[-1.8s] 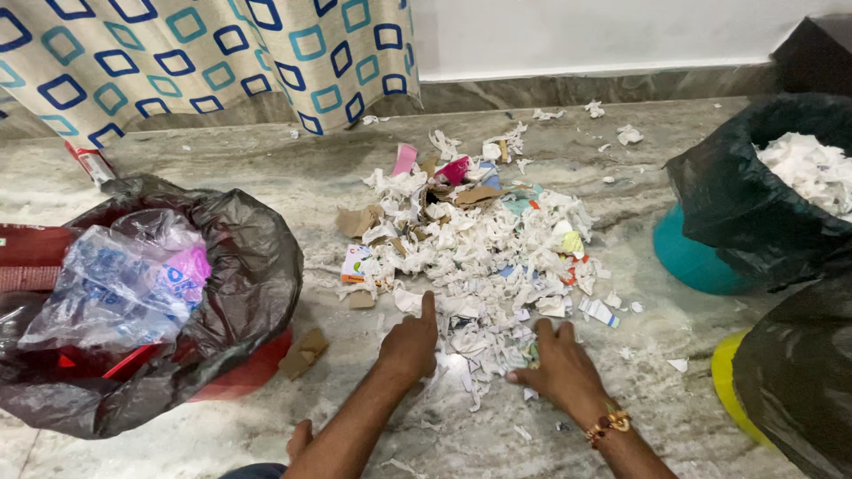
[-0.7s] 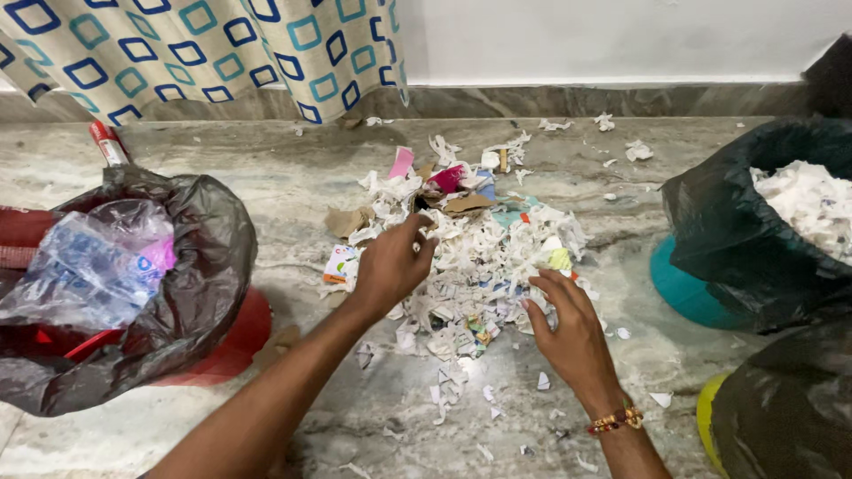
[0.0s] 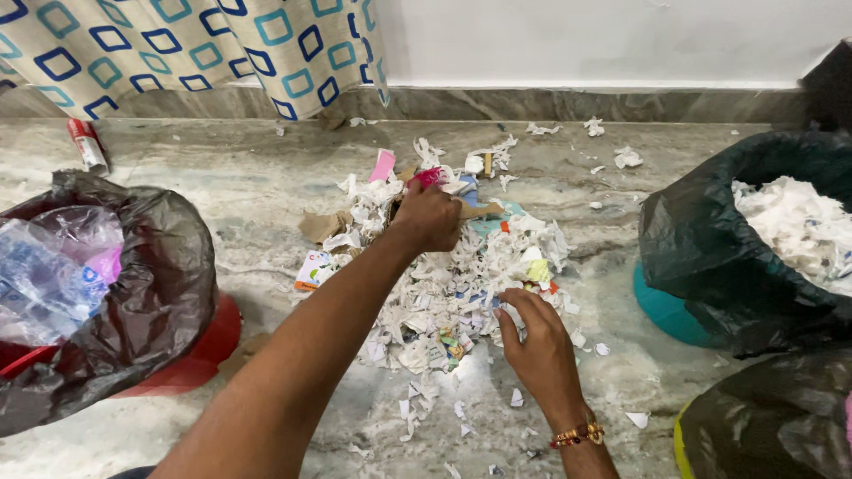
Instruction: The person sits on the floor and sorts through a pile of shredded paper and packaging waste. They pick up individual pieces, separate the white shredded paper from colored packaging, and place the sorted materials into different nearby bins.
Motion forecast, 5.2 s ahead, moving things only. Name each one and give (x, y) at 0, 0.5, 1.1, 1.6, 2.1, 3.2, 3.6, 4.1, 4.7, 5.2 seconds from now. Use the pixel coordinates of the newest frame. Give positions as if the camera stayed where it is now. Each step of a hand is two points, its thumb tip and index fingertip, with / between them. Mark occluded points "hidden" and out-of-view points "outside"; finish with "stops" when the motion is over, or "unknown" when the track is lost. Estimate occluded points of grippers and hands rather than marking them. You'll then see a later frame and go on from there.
wide brown corrugated cardboard piece: (469, 212) (428, 210) (417, 328) (451, 339) (476, 312) outside outside outside outside outside
tapered brown cardboard scrap with white label: hidden (452, 176) (421, 265) (434, 290) (428, 302) stops
left hand: (450, 226)/(445, 215) (412, 203)/(415, 193) (379, 313)/(383, 303) (401, 310)/(400, 301) (393, 301)/(394, 286) (378, 291)/(384, 280) (382, 295)/(387, 282) (381, 296)/(387, 282) (371, 282)/(377, 270) (365, 273)/(371, 263)
right hand: (501, 311)/(504, 295) (498, 318)/(500, 304) (448, 345)/(458, 311) (455, 352)/(473, 314) (492, 344)/(501, 320) outside outside outside outside (572, 318)/(582, 306)

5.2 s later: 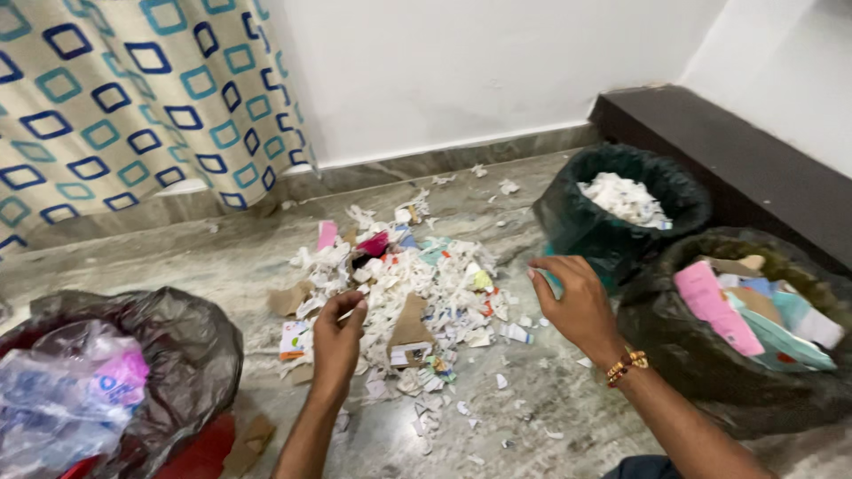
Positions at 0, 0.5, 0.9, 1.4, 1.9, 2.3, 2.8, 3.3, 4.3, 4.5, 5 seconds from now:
tapered brown cardboard scrap with white label: (410, 329) (410, 329) (410, 329) (422, 322) (427, 321) (436, 306) (432, 329) (433, 351) (439, 359) stops
left hand: (363, 304)/(361, 297) (371, 308)/(365, 300) (390, 341)/(380, 331) (401, 346)/(395, 319) (402, 327)/(398, 327) (411, 316)/(409, 314) (397, 309)/(417, 324) (425, 334)/(422, 325) (432, 342)/(429, 338) (425, 334)/(422, 332) (432, 338)/(423, 339)
right hand: (532, 274)/(535, 264) (480, 319)/(481, 301) (463, 326)/(463, 309) (439, 354)/(438, 330) (442, 341)/(441, 319) (449, 332)/(447, 318) (453, 331)/(448, 324) (452, 329)/(443, 320) (450, 340)/(445, 333) (455, 332)/(457, 325) (451, 339)/(452, 337)

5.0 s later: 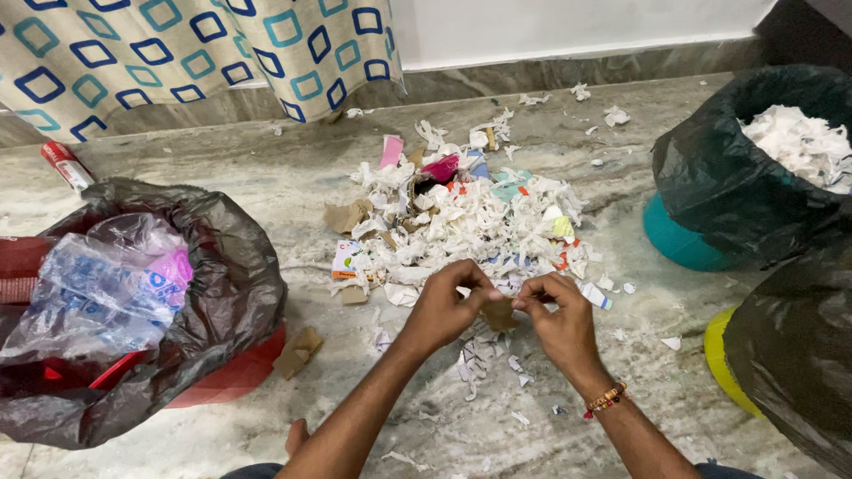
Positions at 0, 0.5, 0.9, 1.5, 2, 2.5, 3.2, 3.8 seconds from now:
tapered brown cardboard scrap with white label: (499, 313) (492, 326) (502, 318) (503, 307) (564, 272) outside outside outside
left hand: (498, 295)/(487, 294) (490, 291)/(484, 288) (502, 309)/(496, 304) (489, 277)/(494, 277) (412, 227)/(455, 227) (390, 224)/(434, 225) (400, 237)/(433, 245) (414, 244)/(441, 251)
right hand: (520, 299)/(522, 297) (504, 306)/(509, 296) (523, 311)/(515, 305) (521, 294)/(522, 288) (598, 274)/(604, 271) outside outside outside

